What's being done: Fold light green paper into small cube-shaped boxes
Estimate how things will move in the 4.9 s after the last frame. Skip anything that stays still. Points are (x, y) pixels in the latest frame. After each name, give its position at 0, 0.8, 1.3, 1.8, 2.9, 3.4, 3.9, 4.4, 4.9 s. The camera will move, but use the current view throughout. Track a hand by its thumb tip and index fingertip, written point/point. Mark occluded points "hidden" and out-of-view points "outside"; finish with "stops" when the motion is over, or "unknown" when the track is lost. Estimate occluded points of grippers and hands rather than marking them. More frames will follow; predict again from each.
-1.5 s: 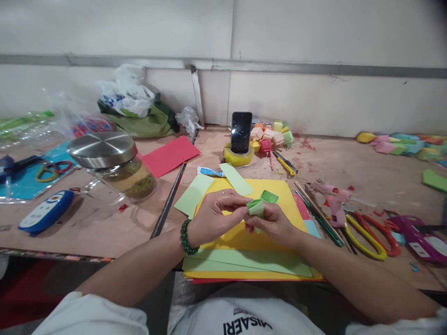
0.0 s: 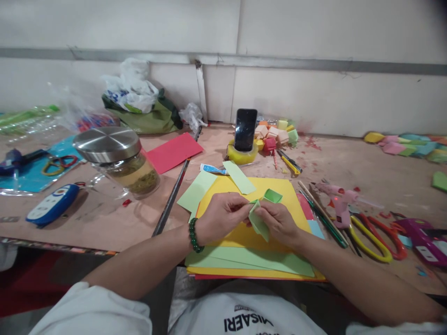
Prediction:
light green folded paper: (258, 220) (261, 209) (262, 210) (256, 205) (251, 191) (256, 194) (251, 189) (251, 192) (251, 208)
left hand: (257, 207)/(252, 221) (258, 208)/(259, 211) (259, 209)/(259, 213) (258, 205)/(253, 213) (249, 183)/(240, 195) (255, 191)/(242, 203) (248, 185)/(238, 196) (252, 191)/(240, 199) (265, 220)/(255, 228)
right hand: (255, 209)/(247, 222) (253, 205)/(253, 208) (253, 205)/(255, 212) (250, 211)/(252, 216) (264, 200)/(259, 202) (272, 189)/(259, 194) (283, 179)/(269, 188) (269, 192)/(267, 183) (255, 213)/(257, 201)

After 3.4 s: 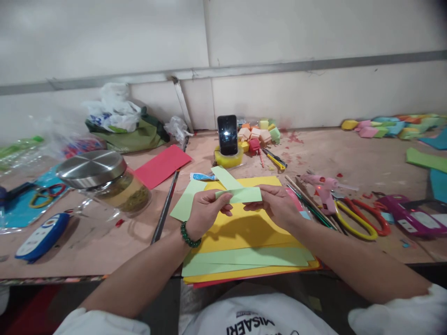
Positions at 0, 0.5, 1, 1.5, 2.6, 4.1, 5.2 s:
light green folded paper: (240, 195) (236, 191) (236, 194) (238, 210) (240, 209) (239, 223) (258, 238)
left hand: (237, 193)/(229, 206) (231, 188)/(226, 200) (236, 193)/(228, 202) (249, 219)/(245, 228) (251, 213)/(251, 226) (249, 213)/(249, 229) (259, 282)/(252, 246)
right hand: (253, 189)/(245, 195) (262, 178)/(253, 188) (251, 192)/(251, 183) (242, 214)/(243, 202) (245, 211)/(249, 218) (244, 208)/(247, 215) (262, 223)/(265, 219)

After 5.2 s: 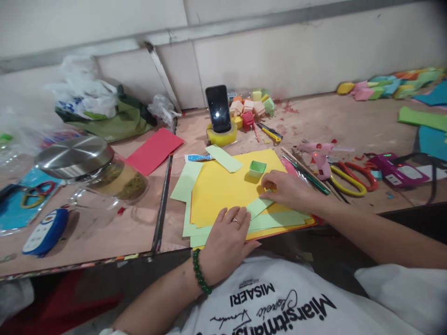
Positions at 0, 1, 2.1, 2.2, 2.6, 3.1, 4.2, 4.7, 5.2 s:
left hand: (261, 243)/(252, 215) (253, 239)/(253, 217) (251, 237)/(254, 218) (252, 237)/(254, 219) (260, 248)/(259, 216) (264, 249)/(260, 216) (257, 232)/(256, 213) stops
right hand: (260, 194)/(262, 190) (246, 202)/(254, 203) (258, 194)/(262, 195) (264, 190)/(268, 192) (264, 202)/(269, 199) (271, 203)/(274, 191) (264, 195)/(261, 188) (275, 195)/(273, 177) (258, 207)/(263, 176)

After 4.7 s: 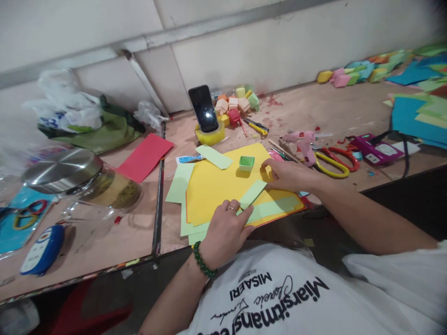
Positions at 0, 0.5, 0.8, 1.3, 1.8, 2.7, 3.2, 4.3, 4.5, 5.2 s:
light green folded paper: (252, 195) (252, 194) (252, 194) (252, 195) (249, 199) (250, 197) (240, 197) stops
left hand: (251, 225)/(253, 208) (252, 225)/(252, 210) (252, 225)/(252, 209) (257, 233)/(252, 211) (254, 231)/(249, 210) (247, 217)/(245, 200) (235, 206)/(236, 201) (233, 211)/(231, 204) (231, 209)/(231, 198) (237, 215)/(237, 204)
right hand: (266, 186)/(263, 170) (251, 199)/(254, 170) (263, 188)/(265, 163) (273, 181)/(263, 182) (243, 191)/(248, 192) (255, 188)/(251, 187) (239, 198)/(225, 187) (244, 203)/(244, 201) (245, 195)/(242, 195) (246, 193)/(239, 187)

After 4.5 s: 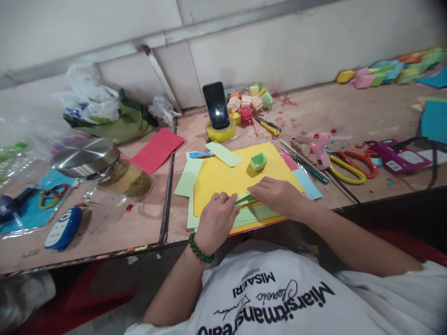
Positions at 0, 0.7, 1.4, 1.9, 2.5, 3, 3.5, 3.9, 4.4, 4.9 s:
light green folded paper: (244, 198) (244, 196) (242, 189) (246, 190) (246, 191) (238, 200) (240, 203) (239, 200) (241, 202) (238, 198)
left hand: (238, 206)/(238, 195) (243, 212)/(245, 202) (227, 202)/(234, 203) (231, 204)/(243, 194) (234, 204)/(242, 194) (234, 206)/(241, 207) (231, 211)/(238, 214) (249, 223)/(252, 207) (253, 227)/(255, 211) (247, 226)/(250, 214)
right hand: (253, 194)/(249, 193) (254, 192)/(247, 185) (258, 191)/(251, 187) (251, 191)/(255, 175) (260, 190)/(261, 186) (252, 210)/(252, 215) (252, 204)/(245, 197) (253, 202)/(244, 197) (235, 183)/(243, 184) (248, 194)/(242, 185)

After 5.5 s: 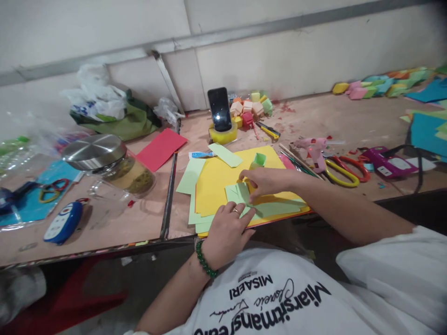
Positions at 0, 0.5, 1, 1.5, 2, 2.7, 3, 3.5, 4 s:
light green folded paper: (238, 195) (238, 199) (236, 195) (232, 165) (227, 165) (227, 168) (230, 161) (230, 157) (228, 158)
left hand: (253, 229)/(255, 211) (242, 219)/(245, 204) (241, 205)/(243, 189) (232, 161)/(235, 168) (226, 165)/(229, 166) (229, 166)/(231, 165) (219, 163)/(214, 143) (225, 164)/(230, 168) (223, 161)/(222, 169)
right hand: (246, 198)/(239, 181) (245, 190)/(244, 189) (253, 186)/(258, 190) (244, 154)/(239, 146) (235, 165)/(231, 149) (244, 168)/(229, 167) (243, 160)/(238, 161) (237, 175)/(238, 168) (235, 160)/(235, 166)

